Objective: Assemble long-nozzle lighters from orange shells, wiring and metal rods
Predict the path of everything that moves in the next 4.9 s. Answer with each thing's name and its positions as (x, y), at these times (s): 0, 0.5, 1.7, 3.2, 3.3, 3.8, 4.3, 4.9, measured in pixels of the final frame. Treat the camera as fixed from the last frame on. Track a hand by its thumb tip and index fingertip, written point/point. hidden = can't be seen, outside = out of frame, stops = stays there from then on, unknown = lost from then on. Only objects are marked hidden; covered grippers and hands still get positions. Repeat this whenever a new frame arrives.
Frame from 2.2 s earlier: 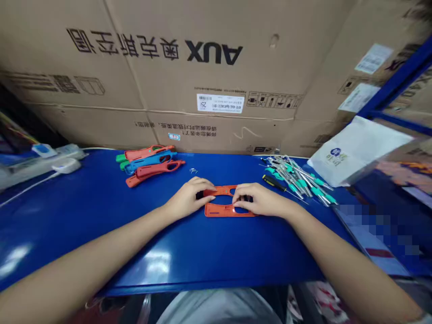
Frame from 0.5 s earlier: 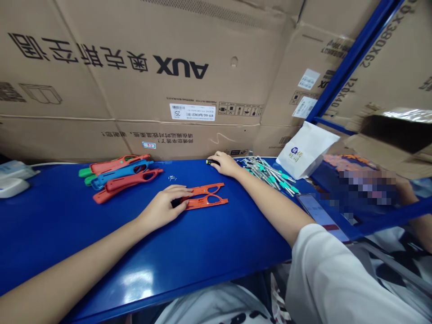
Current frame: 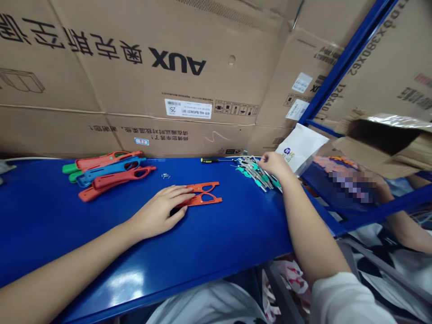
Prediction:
orange lighter shell half (inner side up): (198, 200) (200, 200) (196, 198) (196, 200) (195, 200) (195, 208) (195, 208) (192, 202)
orange lighter shell half (cover): (196, 188) (197, 188) (193, 187) (195, 188) (194, 188) (197, 188) (193, 180) (193, 181)
metal nozzle rod with wiring: hidden (266, 170) (213, 188) (230, 182) (229, 183) (228, 187) (230, 184) (228, 187)
left hand: (187, 208)/(197, 199) (189, 207)/(200, 198) (185, 195)/(188, 186) (186, 206)/(192, 200) (186, 206)/(191, 200) (190, 214)/(197, 200) (189, 214)/(193, 193) (188, 203)/(183, 180)
right hand: (255, 163)/(257, 160) (257, 166)/(259, 161) (207, 190)/(206, 191) (220, 180)/(219, 185) (220, 182)/(218, 186) (218, 185)/(221, 188) (219, 183)/(222, 186) (219, 185)/(216, 188)

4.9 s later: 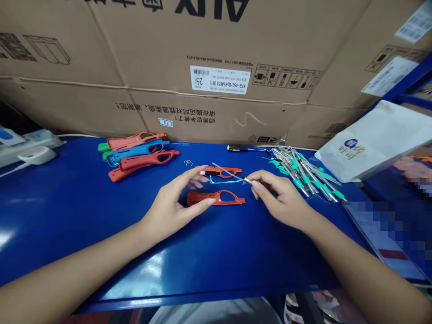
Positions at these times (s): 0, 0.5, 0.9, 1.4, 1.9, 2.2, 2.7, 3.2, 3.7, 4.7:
metal nozzle rod with wiring: (263, 187) (252, 193) (250, 193) (250, 189) (251, 190) (249, 198) (250, 199) (252, 199) (252, 198) (249, 201)
left hand: (211, 200)/(207, 171) (209, 196)/(212, 189) (207, 196)/(212, 192) (206, 193)/(210, 189) (204, 194)/(211, 190) (205, 198)/(213, 193) (212, 196)/(218, 194) (213, 195)/(221, 190) (211, 200)/(218, 197) (208, 202)/(212, 201)
right hand: (252, 183)/(246, 185) (241, 193)/(238, 195) (242, 196)/(242, 197) (245, 192)/(243, 192) (246, 193)/(233, 183) (243, 201)/(230, 197) (242, 199)/(236, 202) (244, 199)/(238, 202) (244, 198)/(232, 194) (241, 204)/(228, 196)

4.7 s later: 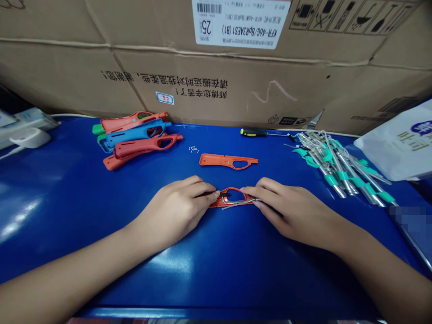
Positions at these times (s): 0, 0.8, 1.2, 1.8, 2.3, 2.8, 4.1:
orange lighter shell half (inner side up): (219, 200) (221, 198) (221, 199) (221, 199) (227, 205) (228, 205) (220, 198)
metal nozzle rod with wiring: (269, 203) (274, 201) (274, 202) (274, 204) (280, 209) (282, 209) (270, 204)
left hand: (216, 202)/(221, 199) (216, 206)/(224, 196) (216, 206)/(225, 198) (216, 206)/(227, 196) (218, 210)/(229, 202) (221, 211)/(233, 202) (225, 220)/(231, 216)
right hand: (258, 205)/(240, 194) (260, 200)/(255, 202) (260, 203)/(253, 205) (260, 206)/(254, 206) (260, 205)/(261, 211) (263, 207)/(266, 214) (252, 204)/(251, 205)

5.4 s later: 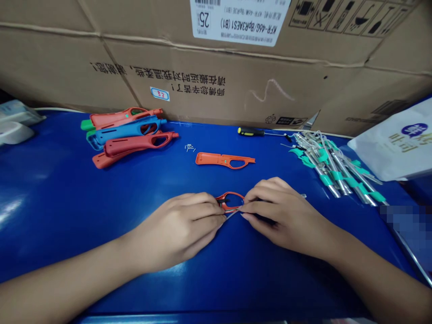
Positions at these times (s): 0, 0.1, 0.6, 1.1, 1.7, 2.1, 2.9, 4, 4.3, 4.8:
orange lighter shell half (inner side up): (219, 202) (220, 202) (220, 202) (221, 202) (218, 205) (219, 205) (218, 205) (218, 211) stops
metal nozzle rod with wiring: (271, 204) (272, 205) (272, 205) (275, 205) (282, 203) (282, 202) hidden (278, 211) stops
green plastic trigger: hidden hidden hidden hidden (311, 161) (309, 162) (237, 203) (232, 208) stops
left hand: (220, 228)/(232, 222) (221, 229)/(232, 223) (220, 229)/(234, 223) (215, 213)/(225, 208) (214, 213)/(225, 210) (212, 211)/(221, 205) (217, 212)/(222, 201) (220, 218)/(227, 208) stops
right hand: (247, 214)/(242, 217) (247, 215)/(242, 217) (249, 217)/(244, 219) (252, 211)/(244, 213) (309, 165)/(312, 162) (307, 165)/(308, 166) (250, 207)/(250, 209) (246, 212)/(244, 215) stops

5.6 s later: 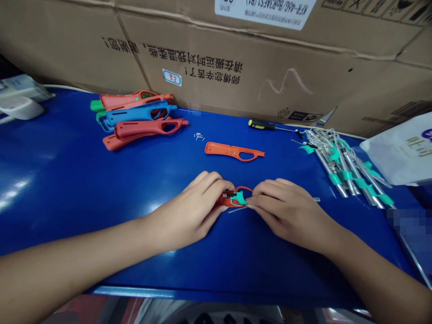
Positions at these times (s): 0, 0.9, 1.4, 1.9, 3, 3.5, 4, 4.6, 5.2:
orange lighter shell half (inner side up): (225, 200) (224, 207) (226, 210) (223, 214) (228, 200) (230, 199) stops
metal nozzle rod with wiring: (284, 201) (284, 203) (283, 201) (277, 195) (287, 195) (287, 190) (287, 185) (285, 181) (286, 184)
green plastic trigger: (240, 198) (238, 205) (236, 208) (235, 213) (241, 203) (245, 200) stops
left hand: (225, 205)/(235, 195) (226, 203)/(241, 200) (228, 204)/(236, 199) (235, 218)/(239, 209) (232, 208)/(243, 198) (237, 209)/(243, 198) (237, 211)/(249, 198) (234, 207)/(246, 197) (234, 207)/(246, 195)
right hand: (254, 205)/(249, 209) (252, 212)/(247, 215) (255, 214)/(248, 216) (251, 214)/(241, 216) (249, 207)/(244, 194) (247, 206)/(247, 201) (242, 205)/(243, 200) (247, 202)/(243, 203) (249, 202)/(242, 202)

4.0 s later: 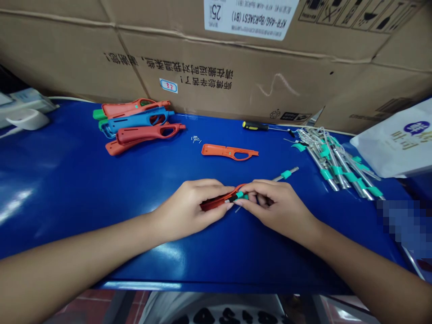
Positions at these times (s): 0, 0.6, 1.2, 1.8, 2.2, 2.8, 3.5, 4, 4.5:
metal nozzle rod with wiring: (276, 180) (274, 176) (276, 179) (278, 182) (280, 185) (280, 191) (286, 186) (269, 197) (278, 193)
green plastic trigger: (241, 194) (242, 195) (242, 195) (243, 196) (240, 197) (235, 197) (235, 193) (231, 193) (232, 190)
left hand: (231, 206)/(243, 194) (229, 202)/(240, 193) (229, 203)/(240, 192) (232, 206)/(241, 194) (228, 203)/(240, 193) (230, 197)/(238, 193) (224, 194)/(234, 186) (227, 190)/(233, 189) (222, 198)/(237, 186)
right hand: (237, 201)/(238, 197) (241, 198)/(238, 199) (243, 198)/(237, 199) (244, 199)/(242, 204) (241, 196)/(239, 201) (244, 196)/(240, 200) (246, 196)/(243, 186) (248, 202)/(237, 185) (266, 194)/(259, 196)

